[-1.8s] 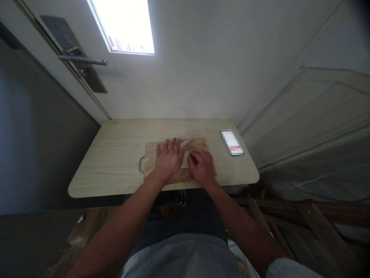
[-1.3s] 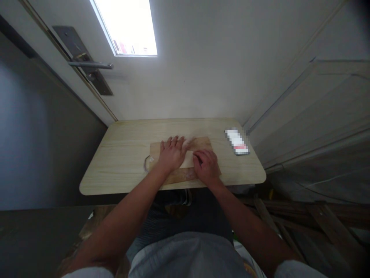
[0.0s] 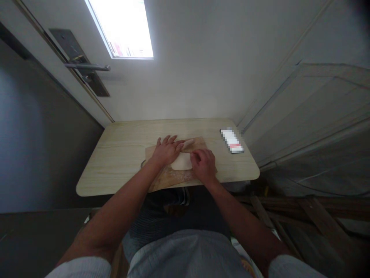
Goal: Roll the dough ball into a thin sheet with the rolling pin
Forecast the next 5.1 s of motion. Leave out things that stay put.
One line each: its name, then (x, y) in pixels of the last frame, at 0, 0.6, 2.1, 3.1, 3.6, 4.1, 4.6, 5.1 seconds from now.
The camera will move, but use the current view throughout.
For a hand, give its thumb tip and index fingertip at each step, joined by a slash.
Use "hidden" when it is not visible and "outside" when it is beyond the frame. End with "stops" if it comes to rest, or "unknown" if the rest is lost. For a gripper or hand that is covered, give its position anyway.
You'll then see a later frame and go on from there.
wooden rolling pin: (172, 149) (176, 151) (160, 144) (173, 149) (173, 148) (175, 154) stops
flattened piece of dough: (182, 161) (186, 161) (176, 169) stops
left hand: (183, 146)/(184, 141) (181, 151)/(185, 144) (159, 153)/(160, 149) (175, 147)/(173, 146) (172, 143)/(170, 136) (179, 155)/(175, 145) (179, 153)/(177, 148) (177, 146)/(174, 140)
right hand: (193, 156)/(193, 154) (182, 165)/(186, 156) (173, 159)/(172, 151) (195, 154)/(194, 153) (196, 157)/(195, 155) (198, 156)/(196, 152) stops

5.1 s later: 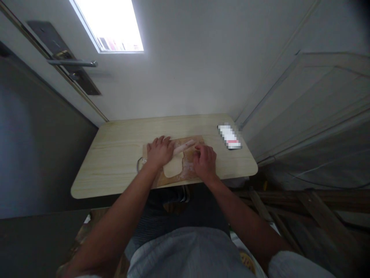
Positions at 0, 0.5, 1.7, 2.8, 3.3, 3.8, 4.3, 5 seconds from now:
left hand: (172, 143)/(170, 137) (167, 149)/(165, 143) (173, 147)/(173, 138) (163, 158)/(162, 150) (163, 146)/(163, 139) (165, 158)/(163, 148) (164, 155)/(163, 146) (162, 143)/(162, 139)
right hand: (197, 153)/(195, 148) (200, 154)/(198, 148) (201, 153)/(200, 145) (183, 166)/(185, 152) (182, 151)/(184, 142) (183, 165)/(187, 151) (180, 159)/(186, 146) (175, 147)/(180, 139)

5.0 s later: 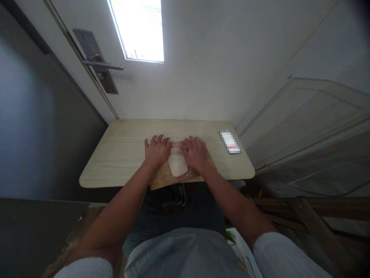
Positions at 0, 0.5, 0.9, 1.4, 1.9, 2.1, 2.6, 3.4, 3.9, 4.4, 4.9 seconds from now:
wooden rolling pin: (176, 149) (178, 158) (177, 160) (178, 157) (173, 152) (179, 158) (178, 157) (179, 162) (180, 163) (176, 153) (162, 139)
left hand: (170, 143)/(169, 139) (172, 164)/(171, 153) (171, 171)/(171, 161) (183, 165)/(175, 152) (182, 155)/(170, 145) (191, 170)/(176, 153) (190, 166)/(177, 150) (198, 179)/(183, 160) (198, 181)/(184, 161) (176, 156)/(174, 151) (161, 147)/(160, 144)
right hand: (182, 147)/(185, 141) (187, 172)/(189, 158) (193, 175)/(195, 162) (199, 159)/(198, 151) (199, 161)/(197, 153) (199, 161)/(197, 153) (199, 163)/(198, 153) (199, 163)/(198, 155) (199, 162)/(198, 155) (196, 160)/(195, 151) (176, 159)/(176, 152)

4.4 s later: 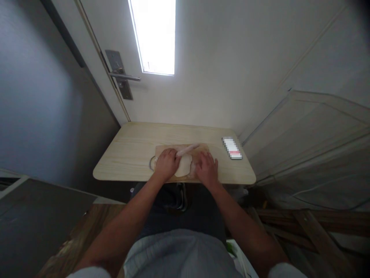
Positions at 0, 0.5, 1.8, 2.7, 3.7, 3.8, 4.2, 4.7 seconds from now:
wooden rolling pin: (180, 154) (169, 140) (177, 154) (178, 150) (180, 154) (181, 154) (178, 151) (177, 152)
flattened piece of dough: (183, 165) (183, 164) (186, 159) (186, 157) (188, 158) (189, 159) (186, 158) (186, 157)
left hand: (180, 156)/(178, 152) (167, 147)/(166, 145) (184, 151)/(181, 144) (181, 144)/(183, 144) (186, 149)/(182, 143) (189, 151)/(186, 144) (183, 146)/(181, 142) (182, 145)/(181, 140)
right hand: (198, 162)/(197, 153) (180, 160)/(180, 154) (193, 156)/(192, 153) (194, 158)/(193, 153) stops

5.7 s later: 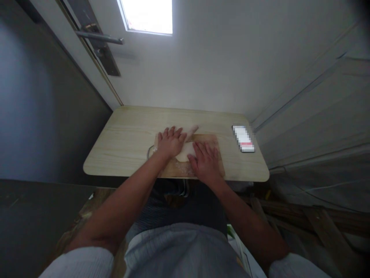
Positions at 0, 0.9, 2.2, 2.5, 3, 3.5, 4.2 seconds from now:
wooden rolling pin: (180, 142) (181, 142) (170, 144) (169, 142) (167, 141) (165, 140) (185, 141)
left hand: (185, 136)/(181, 129) (186, 138)/(183, 130) (167, 131)/(165, 127) (171, 134)/(167, 131) (171, 141)/(164, 139) (169, 140)/(164, 139) (183, 145)/(182, 141)
right hand: (190, 157)/(193, 144) (190, 158)/(192, 145) (189, 158)/(191, 146) (189, 156)/(191, 145) (183, 156)/(187, 144) (189, 146)/(193, 138) (197, 151)/(201, 144)

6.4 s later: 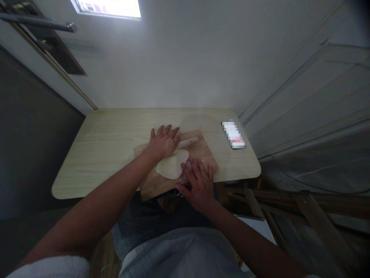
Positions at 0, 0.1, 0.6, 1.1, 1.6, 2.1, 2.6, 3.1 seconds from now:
left hand: (179, 136)/(178, 128) (179, 135)/(177, 127) (181, 141)/(181, 132) (183, 148)/(183, 137) (183, 140)/(182, 130) (183, 136)/(182, 127) (182, 146)/(180, 135) (171, 134)/(169, 135)

